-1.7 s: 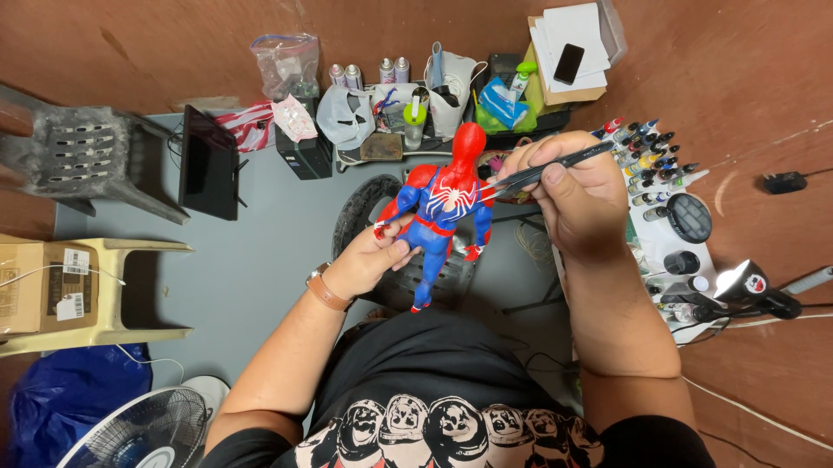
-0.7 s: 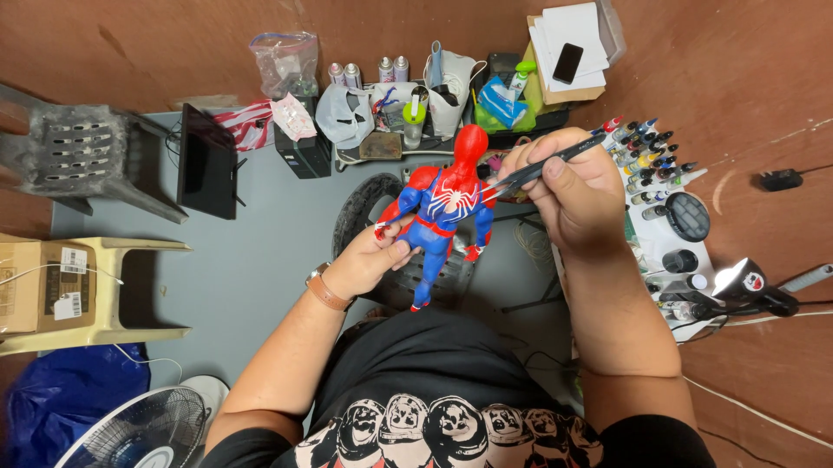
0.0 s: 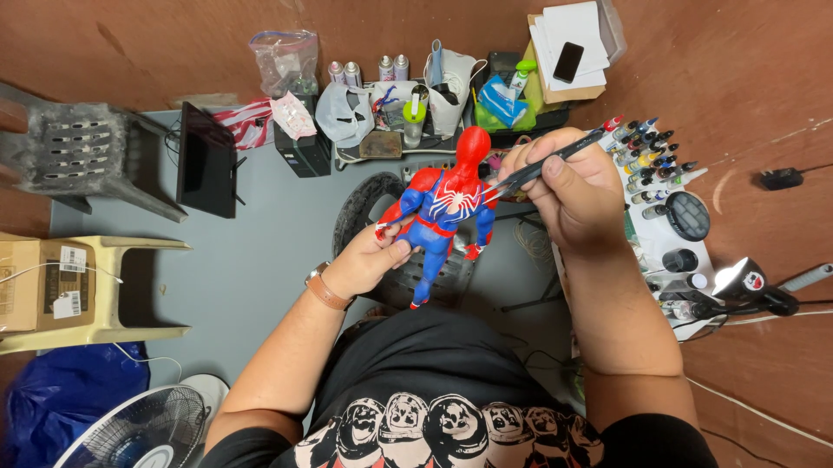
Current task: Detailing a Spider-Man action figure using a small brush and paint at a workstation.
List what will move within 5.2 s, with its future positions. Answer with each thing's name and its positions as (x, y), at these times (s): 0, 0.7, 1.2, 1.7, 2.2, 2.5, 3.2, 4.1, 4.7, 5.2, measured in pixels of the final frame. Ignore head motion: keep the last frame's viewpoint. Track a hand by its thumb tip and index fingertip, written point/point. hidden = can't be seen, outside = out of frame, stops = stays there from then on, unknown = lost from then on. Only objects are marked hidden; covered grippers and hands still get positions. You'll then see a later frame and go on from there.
black-handled detail brush: (543, 165) (543, 163) (542, 161) (542, 162) (539, 165) (543, 158) (546, 155) (521, 229) (503, 221) (495, 211)
left hand: (410, 244)/(414, 238) (411, 242)/(423, 224) (410, 241)/(423, 222) (412, 241)/(424, 221) (411, 238)/(426, 218) (412, 238)/(427, 218) (409, 242)/(422, 223) (411, 244)/(440, 227) (423, 245)/(437, 223) (425, 243)/(426, 228)
right hand: (547, 158)/(533, 159) (543, 158)/(530, 158) (544, 156)/(533, 156) (545, 156)/(534, 157) (544, 157)/(532, 158) (548, 152)/(537, 152) (555, 148)/(542, 149) (512, 239)/(521, 230) (494, 233)/(497, 221) (491, 231)/(489, 211)

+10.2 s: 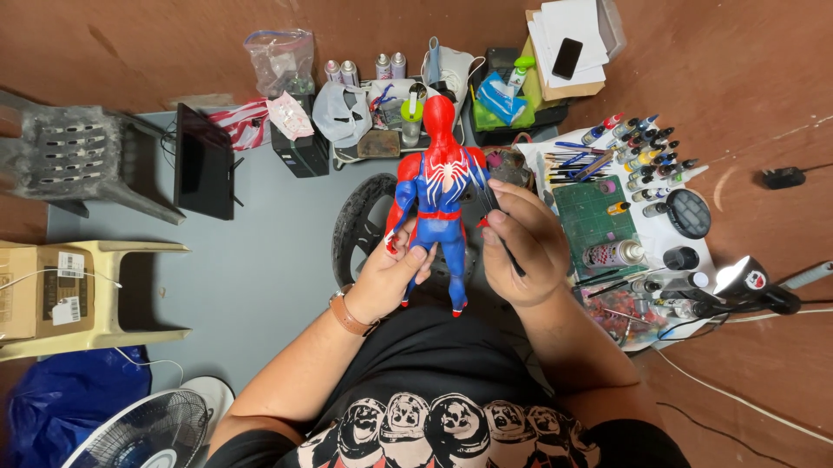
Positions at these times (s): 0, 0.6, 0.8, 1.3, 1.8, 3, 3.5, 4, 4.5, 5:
black-handled detail brush: (495, 212) (490, 215) (488, 212) (494, 214) (494, 210) (511, 216) (499, 218) (497, 212) (508, 216) (523, 232)
right hand: (490, 229)/(491, 212) (486, 230)/(483, 216) (487, 228)/(484, 215) (489, 231)/(489, 218) (491, 225)/(488, 214) (507, 228)/(508, 210) (497, 228)/(494, 214) (494, 227)/(491, 213) (506, 228)/(505, 210) (507, 194)/(506, 191)

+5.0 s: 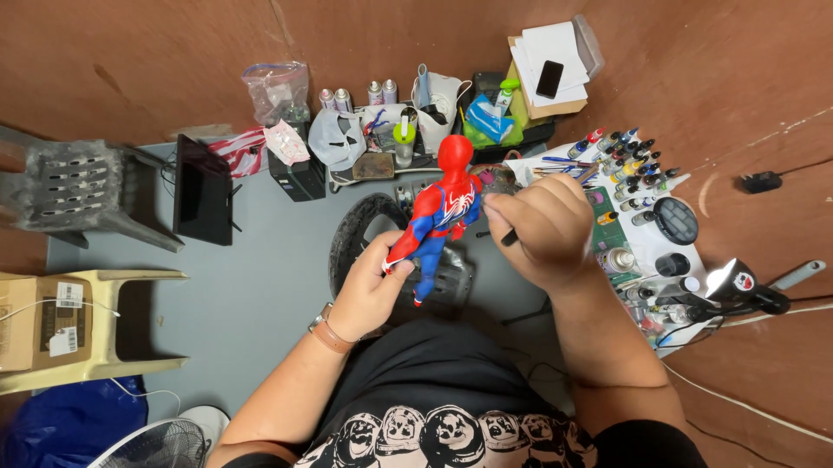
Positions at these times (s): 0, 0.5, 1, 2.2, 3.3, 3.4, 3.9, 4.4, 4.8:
Spider-Man action figure: (437, 221) (437, 228) (439, 232) (439, 233) (436, 235) (435, 235) (440, 235) stops
black-handled detail brush: (508, 238) (493, 237) (491, 234) (520, 219) (494, 240) (497, 239) (513, 245) (500, 240) (494, 237)
left hand: (409, 259)/(414, 236) (409, 264)/(411, 241) (410, 268)/(411, 245) (411, 272)/(430, 258) (410, 273)/(430, 259) (410, 273)/(429, 260) (407, 269)/(417, 247) stops
right hand: (491, 202)/(490, 199) (484, 204)/(487, 204) (488, 210)/(492, 206) (537, 264)/(532, 235) (494, 258)/(479, 251) (498, 261)/(486, 247) (498, 214)/(498, 211) (491, 211)/(497, 211) (493, 220)/(494, 213)

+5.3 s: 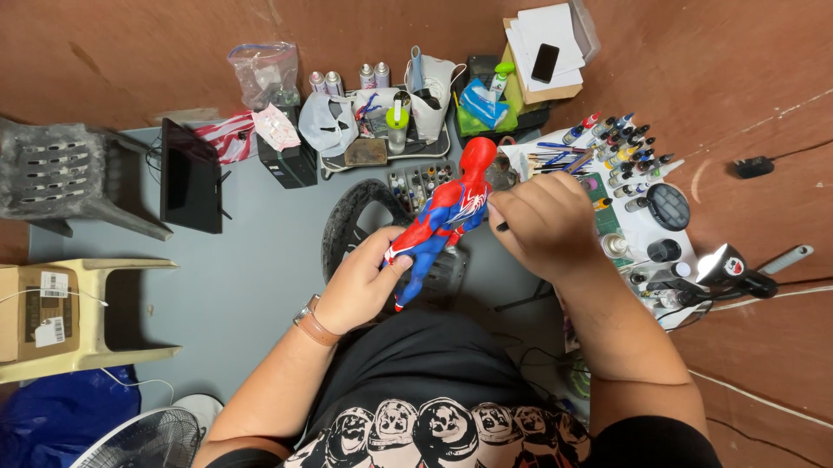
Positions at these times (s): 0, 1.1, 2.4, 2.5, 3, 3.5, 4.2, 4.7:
Spider-Man action figure: (444, 220) (429, 209) (424, 204) (424, 204) (425, 206) (426, 206) (414, 193) (418, 195)
black-handled detail brush: (502, 225) hidden (474, 196) (473, 196) (472, 197) (491, 195) (516, 178) (513, 179)
left hand: (407, 256)/(411, 233) (399, 248)/(414, 240) (404, 245)/(420, 236) (404, 245)/(422, 235) (405, 246)/(425, 236) (405, 245)/(424, 239) (401, 232)/(415, 231) (401, 235)/(413, 228)
right hand: (498, 202)/(498, 202) (587, 221)/(556, 197) (473, 210)/(470, 200) (473, 212)/(469, 201) (472, 208)/(468, 198) (485, 207)/(485, 189) (499, 156)/(495, 153) (489, 158)/(486, 158)

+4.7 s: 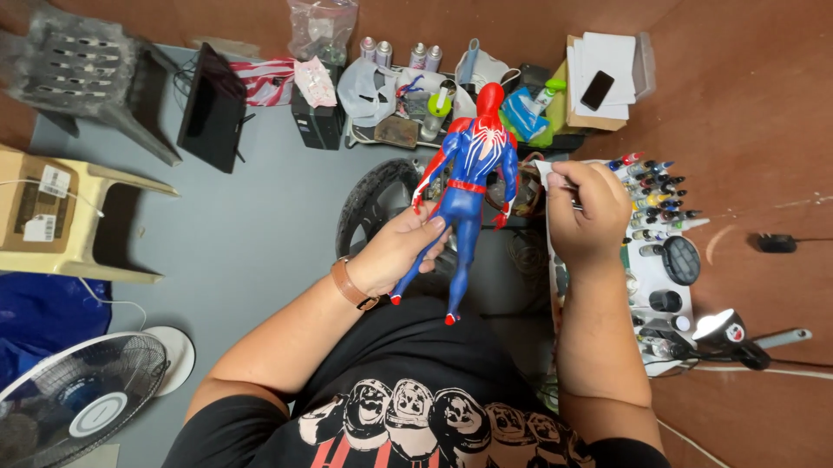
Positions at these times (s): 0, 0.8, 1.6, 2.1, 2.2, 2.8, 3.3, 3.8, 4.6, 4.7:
Spider-Man action figure: (469, 186) (477, 200) (483, 211) (485, 213) (487, 213) (489, 216) (488, 215) (414, 188) (470, 201) (479, 203)
black-handled detail brush: (574, 195) (546, 199) (533, 208) (547, 214) (545, 217) (539, 215) (550, 210) (588, 259) hidden hidden
left hand: (442, 221)/(453, 217) (443, 230)/(457, 231) (442, 244)/(448, 228) (442, 245)/(450, 231) (443, 245)/(451, 229) (450, 241)/(454, 224) (448, 241)/(452, 223) (397, 224)/(404, 216) (457, 241)/(460, 234) (468, 244)/(472, 234)
right hand: (556, 168)/(553, 167) (536, 174)/(536, 170) (533, 188)/(540, 183) (546, 193)/(547, 193) (546, 195)/(546, 194) (539, 198)/(549, 194) (561, 193)/(560, 194) (581, 253)/(580, 256) (566, 343)/(562, 351) (568, 345)/(563, 351)

